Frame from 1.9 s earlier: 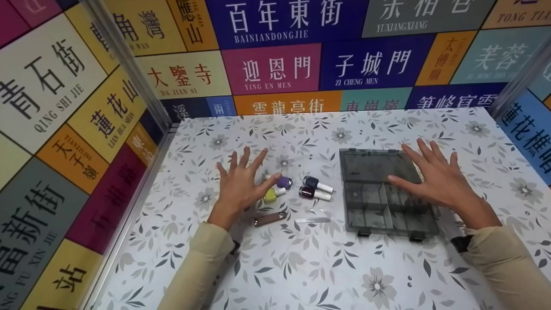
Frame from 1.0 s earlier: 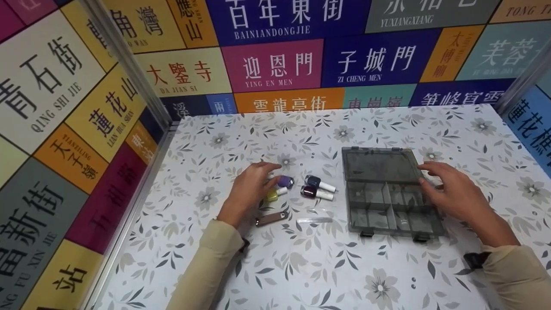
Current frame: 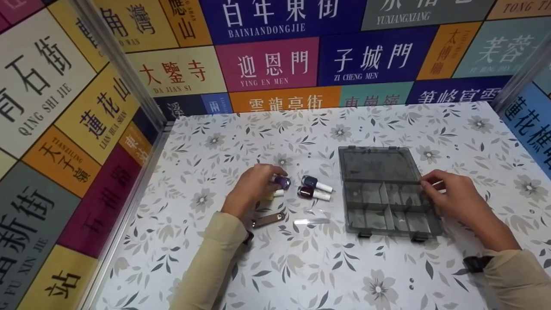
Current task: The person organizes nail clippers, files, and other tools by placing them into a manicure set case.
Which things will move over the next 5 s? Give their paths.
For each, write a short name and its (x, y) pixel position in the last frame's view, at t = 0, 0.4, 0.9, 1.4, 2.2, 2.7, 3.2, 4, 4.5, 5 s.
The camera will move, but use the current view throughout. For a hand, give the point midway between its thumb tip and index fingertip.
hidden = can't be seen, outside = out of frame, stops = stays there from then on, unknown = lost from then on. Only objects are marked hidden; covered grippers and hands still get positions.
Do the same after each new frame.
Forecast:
purple nail polish bottle: (282, 182) (281, 181) (284, 177) (304, 177) (335, 182) (352, 185) (362, 187) (369, 191) (368, 196) (365, 197)
left hand: (288, 179) (290, 180) (296, 176) (314, 174) (344, 179) (361, 182) (372, 185) (380, 186) (368, 188) (355, 192)

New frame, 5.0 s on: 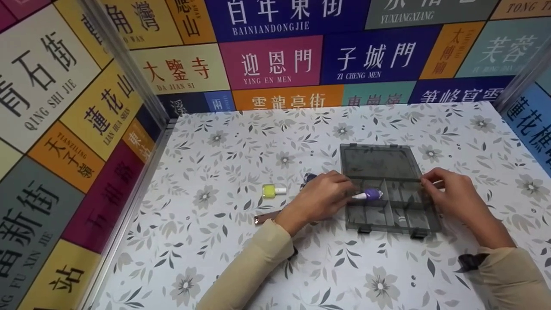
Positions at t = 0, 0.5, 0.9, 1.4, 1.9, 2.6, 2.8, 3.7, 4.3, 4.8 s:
yellow nail polish bottle: (272, 190) (272, 190) (272, 190) (272, 190) (272, 190) (273, 190) (275, 189) (296, 183) (314, 183) (332, 183)
left hand: (358, 190) (337, 191) (316, 186) (293, 187) (281, 188) (281, 187) (283, 187) (305, 181) (323, 179) (339, 179)

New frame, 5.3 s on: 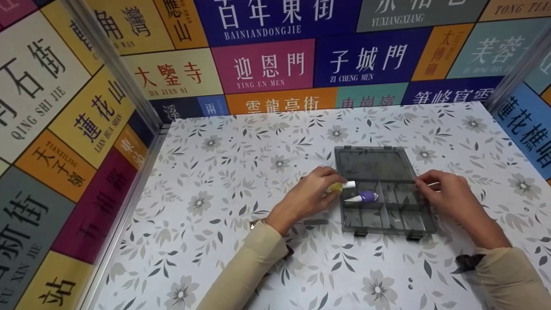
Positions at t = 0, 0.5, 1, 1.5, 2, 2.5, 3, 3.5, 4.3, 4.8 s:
yellow nail polish bottle: (341, 186) (349, 185) (355, 185) (353, 190) stops
left hand: (347, 183) (357, 182) (362, 184) (360, 184) (350, 183) (335, 183) (326, 180) (319, 177) stops

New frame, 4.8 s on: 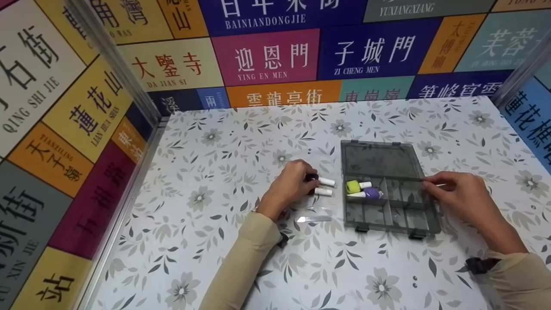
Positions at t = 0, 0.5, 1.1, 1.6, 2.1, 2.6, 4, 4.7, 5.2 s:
navy blue nail polish bottle: (318, 179) (317, 179) (320, 175) (330, 171) (343, 174) (356, 177) (394, 185) (405, 193) (402, 199)
left hand: (323, 174) (322, 173) (324, 171) (335, 166) (346, 170) (360, 172) (397, 181) (403, 184) (382, 181)

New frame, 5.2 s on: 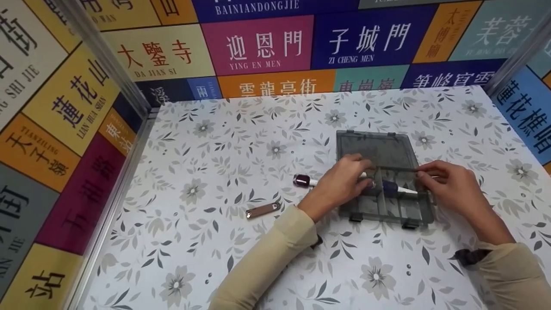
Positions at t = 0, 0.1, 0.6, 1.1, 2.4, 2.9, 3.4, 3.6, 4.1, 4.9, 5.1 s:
dark red nail polish bottle: (306, 182) (306, 182) (307, 183) (308, 184) (307, 181) (312, 179) (321, 174) (322, 172) (338, 171) (370, 177) (373, 177)
left hand: (377, 171) (371, 169) (339, 166) (317, 173) (309, 178) (315, 176) (323, 171) (324, 170) (340, 168) (370, 173) (374, 173)

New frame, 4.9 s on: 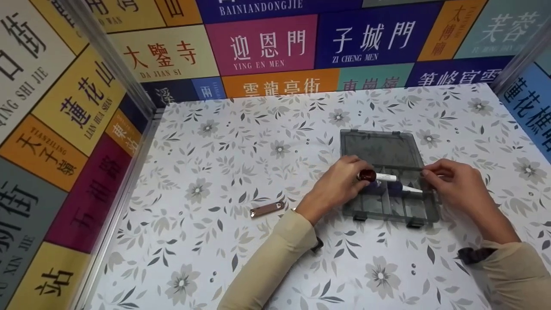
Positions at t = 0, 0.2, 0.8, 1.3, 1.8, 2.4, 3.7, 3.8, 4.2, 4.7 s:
dark red nail polish bottle: (375, 176) (378, 176) (394, 176) (401, 179) stops
left hand: (375, 172) (378, 172) (394, 171) (403, 171) (391, 172) (365, 171) (307, 179) (303, 180) (290, 192) (281, 201)

